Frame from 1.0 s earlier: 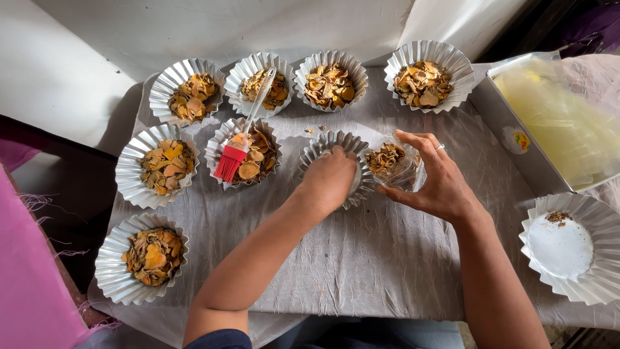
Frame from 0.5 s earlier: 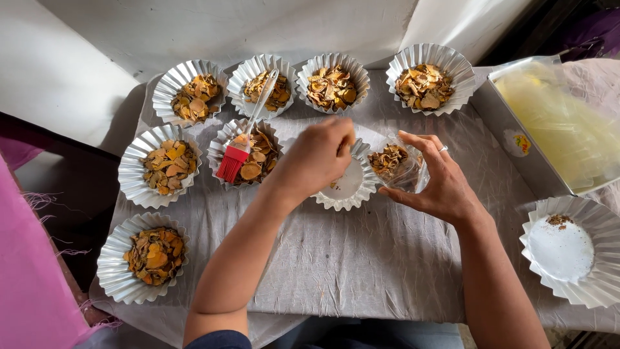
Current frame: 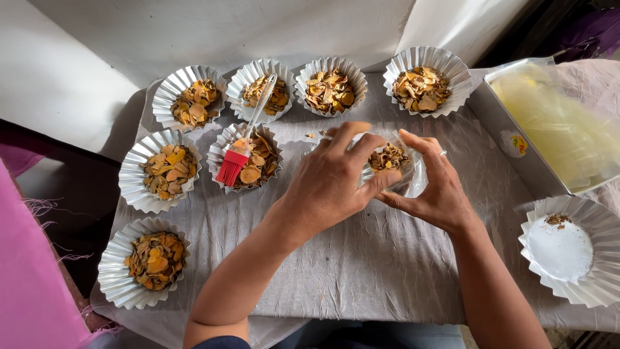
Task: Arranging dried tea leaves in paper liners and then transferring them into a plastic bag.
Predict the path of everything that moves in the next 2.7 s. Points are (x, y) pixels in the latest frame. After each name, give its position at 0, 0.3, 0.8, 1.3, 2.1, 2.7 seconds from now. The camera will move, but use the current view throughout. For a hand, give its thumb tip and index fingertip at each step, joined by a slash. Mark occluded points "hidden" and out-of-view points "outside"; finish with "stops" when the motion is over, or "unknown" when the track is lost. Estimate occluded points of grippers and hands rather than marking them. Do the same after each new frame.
clear plastic bag of dried leaves: (394, 167) (404, 165) (414, 185) (417, 186) (423, 213) (373, 204)
left hand: (398, 173)/(382, 145) (389, 164)/(396, 156) (405, 182)/(408, 175) (401, 204)/(405, 196) (425, 218)/(408, 206) (387, 169)/(382, 170)
right hand: (376, 198)/(401, 129) (412, 183)/(433, 125) (454, 161)/(429, 152) (452, 173)/(430, 170) (438, 168)/(427, 175) (387, 168)/(385, 171)

